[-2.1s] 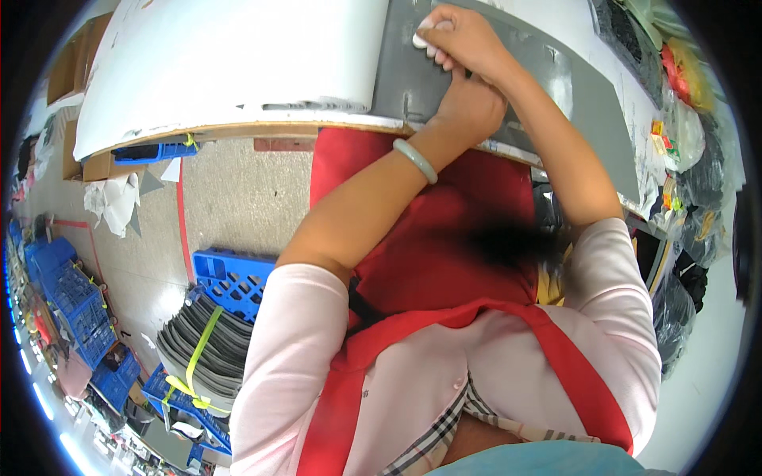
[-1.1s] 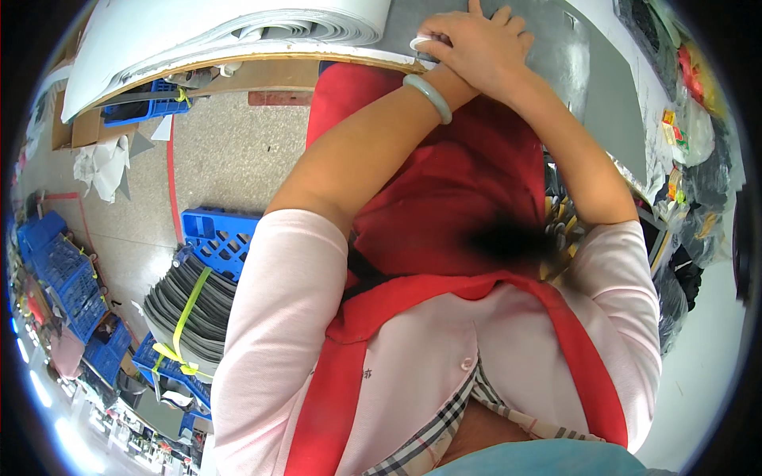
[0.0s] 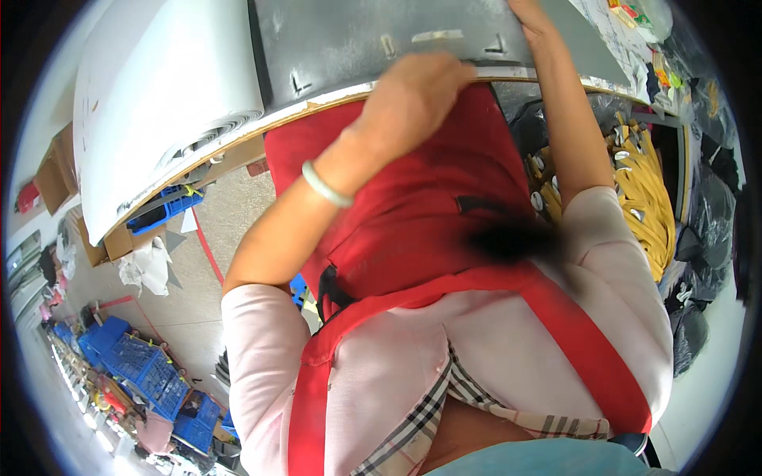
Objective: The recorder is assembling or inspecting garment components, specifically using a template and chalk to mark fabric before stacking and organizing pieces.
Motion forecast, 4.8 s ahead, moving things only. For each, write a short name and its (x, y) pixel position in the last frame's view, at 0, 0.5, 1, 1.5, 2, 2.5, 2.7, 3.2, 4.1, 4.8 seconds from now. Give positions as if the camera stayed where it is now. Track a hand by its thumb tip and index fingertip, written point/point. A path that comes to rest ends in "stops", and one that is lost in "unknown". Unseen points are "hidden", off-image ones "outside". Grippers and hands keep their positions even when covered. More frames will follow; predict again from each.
white tailor's chalk: hidden hidden hidden hidden hidden hidden hidden (595, 37) outside hidden
gray slotted marking template: (393, 24) (404, 17) (403, 23) (404, 27) (397, 29) (403, 18) (437, 8) (467, 4) (377, 20) (392, 40)
gray fabric sheet with white backing: (269, 54) (269, 54) (269, 54) (269, 54) (269, 54) (269, 54) (410, 54) (414, 60) (167, 116) (185, 84)
left hand: (450, 92)/(464, 73) (398, 74)/(396, 61) (388, 71)/(387, 64) (389, 73)/(385, 64) (401, 73)/(391, 65) (360, 80)/(382, 60) (463, 70)/(478, 56) outside (104, 208)/(93, 221) (333, 89)/(324, 72)
right hand: outside outside outside outside outside outside outside (583, 37)/(575, 26) outside outside

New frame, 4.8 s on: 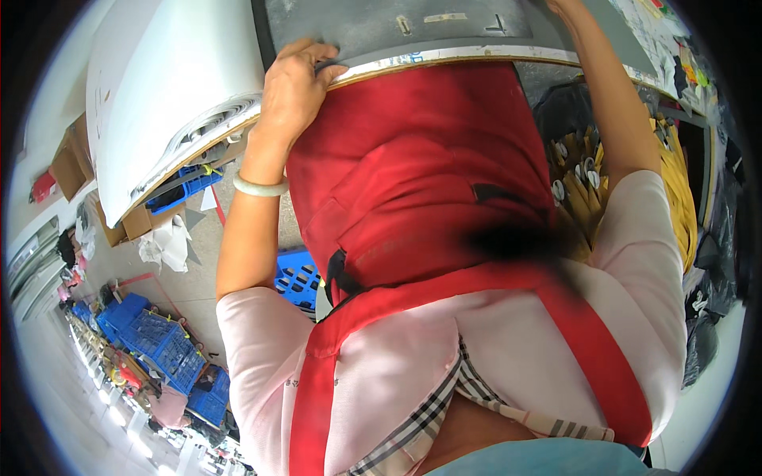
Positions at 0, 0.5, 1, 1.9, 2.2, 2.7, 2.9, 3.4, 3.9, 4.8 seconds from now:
white tailor's chalk: hidden hidden hidden hidden hidden hidden (492, 12) (505, 28) outside outside
gray slotted marking template: (399, 17) (394, 21) (395, 24) (398, 18) (400, 16) (442, 9) (397, 4) stops
left hand: (341, 68)/(331, 52) (332, 71)/(326, 61) (332, 71)/(327, 63) (333, 72)/(327, 65) (377, 42)/(378, 30) (426, 6)/(423, 1) (405, 8)/outside (411, 6)/outside (412, 4)/outside (419, 13)/outside
right hand: outside outside outside outside outside outside (500, 16)/(502, 16) (503, 31)/(508, 28) outside outside

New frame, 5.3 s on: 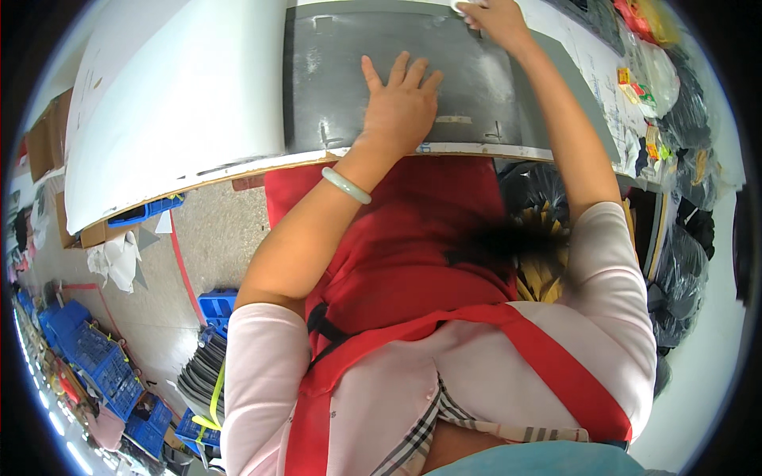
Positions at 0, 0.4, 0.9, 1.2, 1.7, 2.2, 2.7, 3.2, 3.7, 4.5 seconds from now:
white tailor's chalk: (458, 7) (329, 11) (330, 14) (334, 20) (336, 116) (336, 129) (438, 51) (512, 54) hidden hidden
gray slotted marking template: (405, 77) (405, 77) (405, 77) (405, 77) (405, 77) (405, 77) (405, 77) (405, 77) (417, 59) (424, 72)
left hand: (431, 95)/(436, 73) (442, 95)/(445, 70) (444, 96)/(442, 73) (447, 94)/(442, 70) (445, 91)/(441, 69) (451, 90)/(449, 65) (453, 91)/(451, 66) (430, 88)/(430, 67) (423, 133)/(422, 111) (408, 137)/(405, 127)
right hand: (458, 8)/(461, 12) (328, 9)/(335, 7) (331, 6)/(340, 7) (335, 15)/(343, 17) (332, 118)/(340, 114) (334, 124)/(341, 110) (443, 53)/(448, 50) (518, 52)/(517, 55) (533, 51)/(519, 43) (526, 53)/(513, 44)

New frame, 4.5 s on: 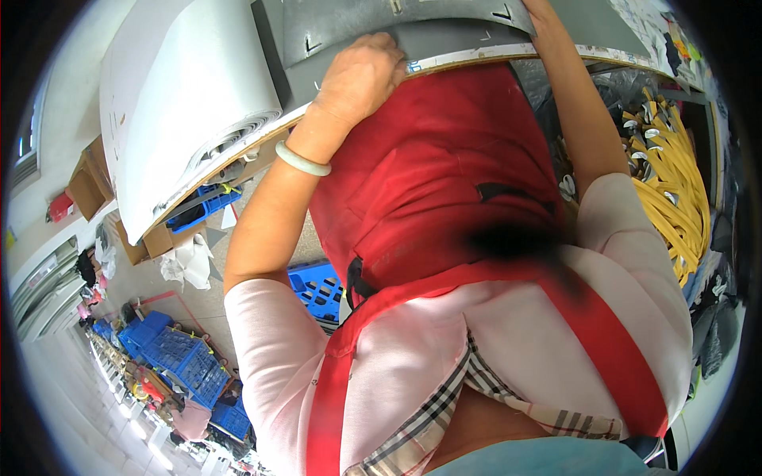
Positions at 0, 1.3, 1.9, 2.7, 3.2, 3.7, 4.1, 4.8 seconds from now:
gray slotted marking template: (405, 7) outside outside (404, 27) (399, 33) (402, 34) (388, 27) (386, 26)
gray fabric sheet with white backing: (423, 39) (402, 45) (187, 110) (202, 85) stops
left hand: (401, 66)/(397, 58) outside (142, 190)/(153, 201) (357, 78)/(344, 61) (351, 80)/(342, 72) (353, 80)/(346, 72) (347, 82)/(342, 74) (348, 83)/(341, 74)
right hand: outside (582, 5)/outside outside outside outside outside outside outside

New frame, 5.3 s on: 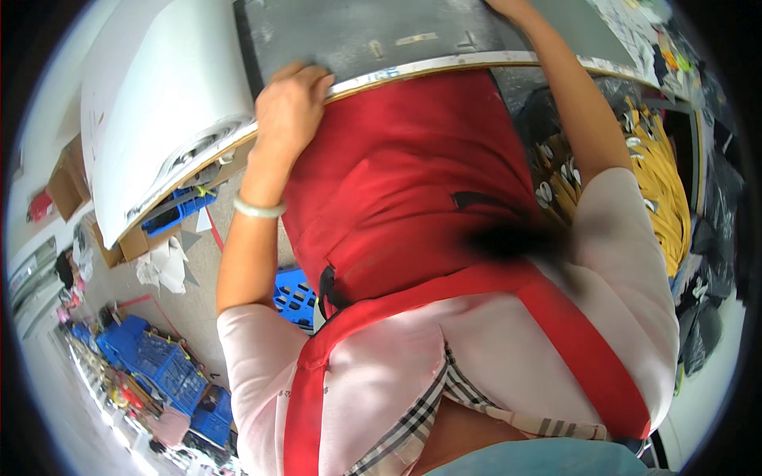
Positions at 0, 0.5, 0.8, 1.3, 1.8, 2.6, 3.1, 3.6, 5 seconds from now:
white tailor's chalk: hidden outside (467, 8) (476, 41) (491, 29) outside outside outside (300, 7)
gray slotted marking template: (369, 26) (396, 21) (383, 22) stops
left hand: (335, 74)/(328, 69) (396, 20)/(394, 19) (392, 19)/(395, 1) (394, 16)/(393, 2) (396, 17)/(394, 1) (398, 28)/(397, 7) (399, 27)/(398, 7) (402, 25)/(402, 5) (416, 27)/(405, 9)
right hand: outside outside (473, 8)/(474, 9) (476, 39)/(480, 32) (483, 32)/(493, 28) outside outside outside (293, 7)/(304, 8)

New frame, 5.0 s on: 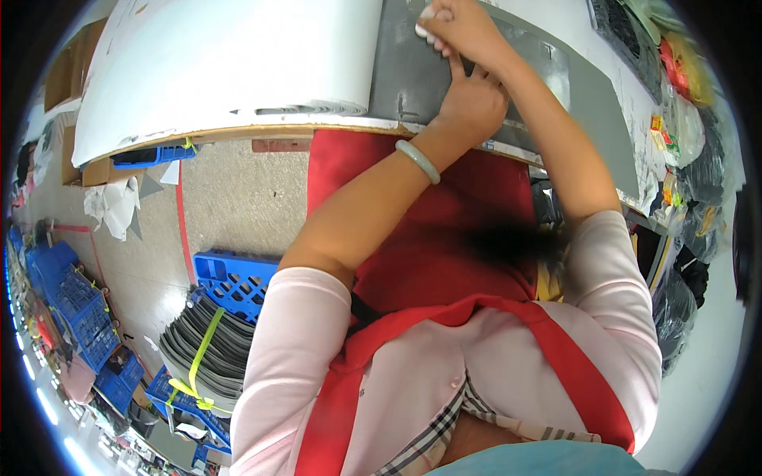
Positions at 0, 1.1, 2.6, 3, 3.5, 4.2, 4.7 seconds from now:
white tailor's chalk: (425, 24) (407, 99) (648, 78) (656, 113) hidden hidden hidden
gray slotted marking template: (486, 71) (486, 71) (591, 21) (634, 65) (616, 50) (616, 50) hidden
white tissue: hidden hidden (679, 201) (679, 201) (675, 200) (671, 200) (622, 182)
left hand: (501, 99)/(498, 77) (509, 104)/(511, 72) (465, 119)/(480, 106) (466, 117)/(480, 107) (442, 108)/(457, 97) (445, 105)/(462, 96) (598, 151)/(591, 163)
right hand: (420, 19)/(427, 27) (418, 96)/(421, 86) (642, 76)/(638, 75) (656, 106)/(655, 108) (663, 162)/(652, 142) (656, 183)/(656, 182) (566, 182)/(585, 157)

